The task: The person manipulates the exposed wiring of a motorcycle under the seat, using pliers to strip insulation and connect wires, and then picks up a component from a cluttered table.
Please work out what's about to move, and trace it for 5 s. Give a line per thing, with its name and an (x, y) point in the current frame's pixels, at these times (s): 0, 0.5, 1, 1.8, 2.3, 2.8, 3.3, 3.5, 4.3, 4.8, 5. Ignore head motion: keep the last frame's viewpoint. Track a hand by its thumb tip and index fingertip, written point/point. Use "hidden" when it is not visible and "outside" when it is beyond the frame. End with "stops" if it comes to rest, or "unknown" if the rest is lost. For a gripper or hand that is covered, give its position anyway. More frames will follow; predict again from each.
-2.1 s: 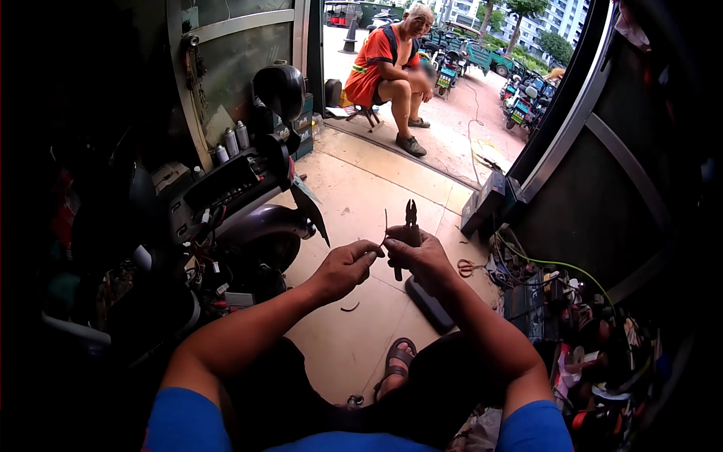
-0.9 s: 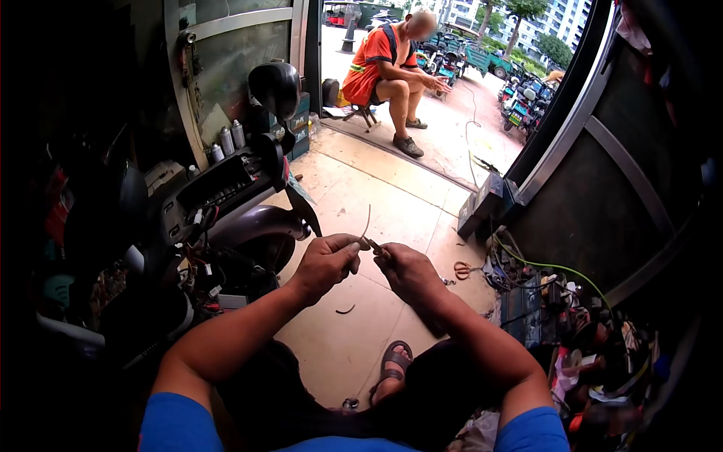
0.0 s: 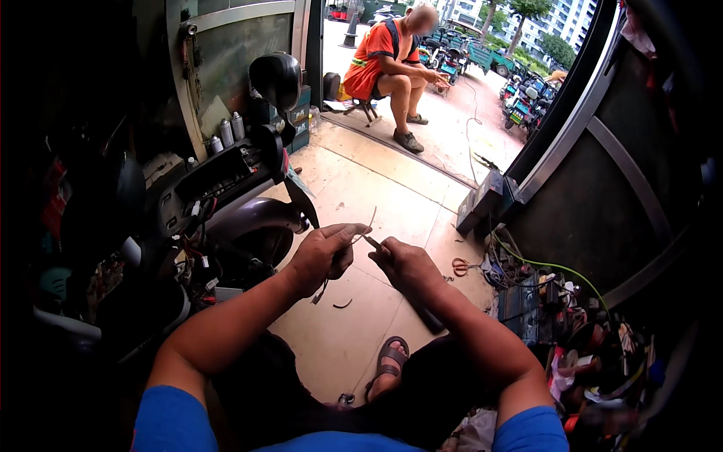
dark-handled pliers: (378, 247) (384, 250) (378, 259) (392, 239) (426, 232) (423, 261) (475, 360) (430, 402) (453, 445) stops
thin wire with small white connector: (352, 242) (358, 246) (348, 252) (363, 256) (289, 335) hidden hidden hidden hidden hidden hidden
white plastic bag: hidden hidden hidden hidden hidden hidden (499, 439) (499, 439) outside outside outside
left hand: (353, 227)/(369, 233) (358, 241)/(372, 238) (360, 247)/(369, 247) (369, 263)/(369, 265) (297, 341)/(300, 331) (73, 283)/(80, 286) (165, 244)/(174, 233) (220, 213)/(229, 200) (288, 228)/(294, 223) (281, 234)/(285, 229) (283, 236)/(289, 230)
right hand: (375, 256)/(389, 256) (376, 259)/(394, 259) (378, 263)/(390, 267) (372, 255)/(374, 250) (408, 229)/(405, 232) (420, 238)/(418, 242) (447, 353)/(445, 351) (408, 404)/(405, 403) (483, 441)/(485, 441) (485, 443)/(490, 439) (460, 434)/(466, 427)

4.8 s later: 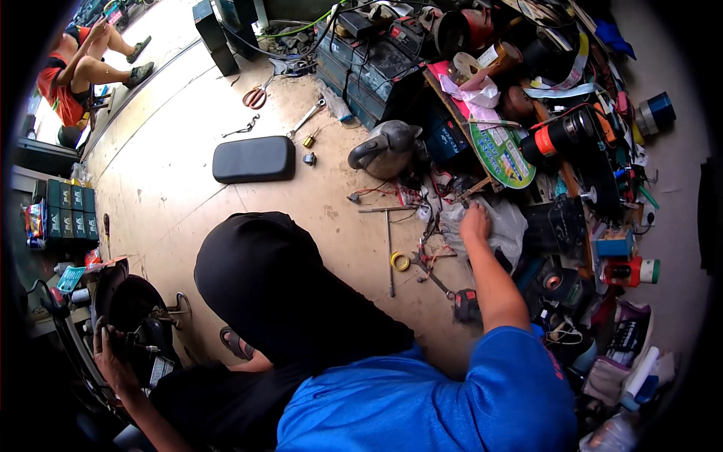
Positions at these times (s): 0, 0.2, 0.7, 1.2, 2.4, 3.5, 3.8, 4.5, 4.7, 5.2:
white plastic bag: (490, 228) (482, 229) (519, 209) (494, 215) (494, 215) (494, 215) (509, 206) stops
steel kettle with black handle: (385, 149) (385, 149) (385, 149) (385, 149) (385, 149) (385, 149) (385, 149) (385, 149) (387, 149) (351, 144)
left hand: (102, 330)/(102, 319) (104, 328)/(103, 316) (103, 336)/(102, 326) (104, 329)/(104, 319) (111, 318)/(112, 309) (104, 301)/(107, 292) (106, 302)/(109, 294) (112, 308)/(115, 301) stops
right hand: (469, 216)/(470, 208) (433, 232)/(433, 218) (473, 208)/(476, 212) (439, 215)/(446, 210) (427, 229)/(438, 219) (428, 266)/(442, 267) (470, 218)/(482, 205) (441, 210)/(447, 208) (403, 182)/(418, 171) (360, 171)/(378, 163)

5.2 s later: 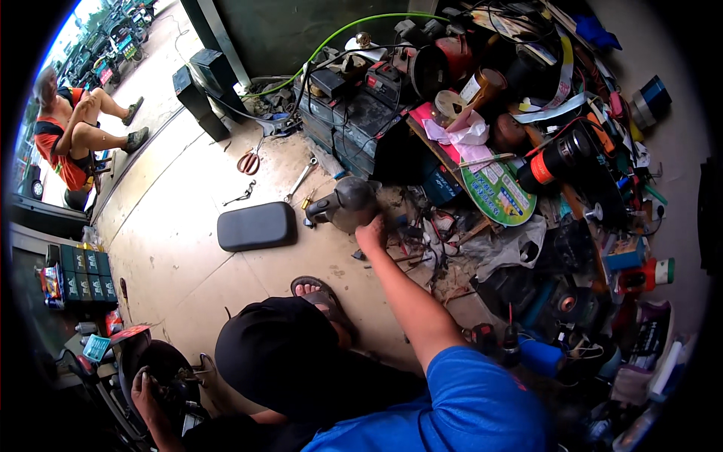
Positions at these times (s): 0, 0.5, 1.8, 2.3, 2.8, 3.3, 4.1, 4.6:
steel kettle with black handle: (346, 205) (333, 197) stops
black socket with thin reddish leads: hidden hidden hidden hidden (420, 208) (183, 274) (139, 360) (404, 207)
left hand: (143, 372)/(145, 367) (147, 375)/(150, 370) (152, 364)/(156, 361) (152, 365)/(156, 362) (137, 349)/(141, 343) (121, 346)/(123, 337) (155, 369)/(160, 367) (152, 353)/(155, 347)
right hand: (360, 225)/(378, 213) (397, 195)/(410, 179) (416, 195)/(415, 190) (418, 191)/(420, 189) (429, 191)/(422, 195) (192, 288)/(189, 260) (150, 377)/(144, 350) (401, 197)/(398, 207)

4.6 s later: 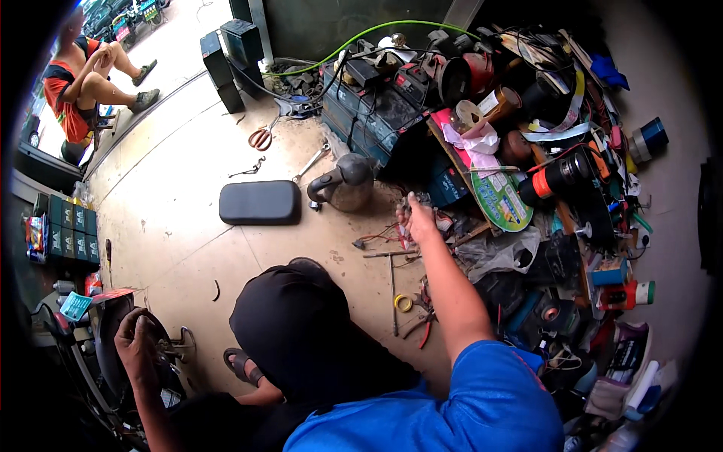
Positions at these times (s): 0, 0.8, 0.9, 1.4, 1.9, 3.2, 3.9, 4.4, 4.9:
black connector with red and black wires: hidden (425, 193) (435, 194) (215, 217) (130, 331) (141, 312) (177, 202) (441, 220) hidden
left hand: (141, 315)/(144, 309) (156, 299)/(159, 296) (151, 296)/(156, 293) (147, 313)/(131, 285) (123, 356)/(122, 343) (139, 343)/(134, 314) (123, 328)/(120, 307) (134, 308)/(139, 297) (143, 305)/(147, 297)
right hand: (410, 192)/(405, 203) (425, 197)/(428, 191) (431, 192)/(435, 187) (218, 188)/(216, 179) (131, 315)/(132, 306) (121, 284)/(126, 277) (181, 199)/(185, 190) (450, 215)/(447, 214) (438, 237)/(444, 230)

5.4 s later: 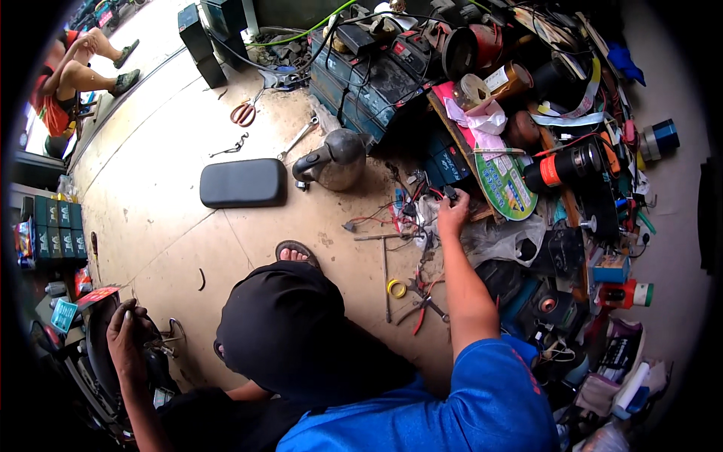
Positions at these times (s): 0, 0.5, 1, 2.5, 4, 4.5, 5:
thin wire with small white connector: hidden hidden hidden (139, 390) (126, 392) stops
black plug with thick cable: (451, 194) (443, 189) (447, 190) (79, 315) (93, 316) (107, 340) (111, 351)
left hand: (129, 311)/(132, 299) (128, 313)/(132, 301) (128, 310)/(133, 298) (106, 354)/(110, 337) (79, 361)/(80, 344) (78, 353)/(80, 341) (76, 352)/(83, 349)
right hand: (447, 197)/(452, 190) (444, 200)/(441, 199) (444, 194)/(455, 185) (67, 325)/(71, 304) (78, 300)/(97, 306) (93, 343)/(111, 335) (102, 361)/(109, 342)

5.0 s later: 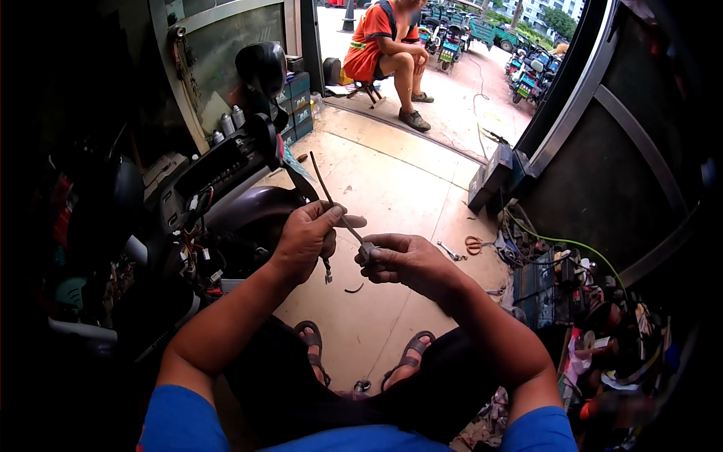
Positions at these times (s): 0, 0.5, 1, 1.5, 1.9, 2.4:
black plug with thick cable: (366, 252) (353, 264) (355, 253) stops
left hand: (340, 206)/(344, 214) (346, 220)/(347, 231) (335, 212)/(339, 225) (332, 210)/(329, 221) stops
right hand: (374, 249)/(363, 246) (355, 278)/(356, 252) (369, 244)/(352, 251) (378, 244)/(364, 239) (372, 252)/(364, 236) (393, 221)/(378, 243)

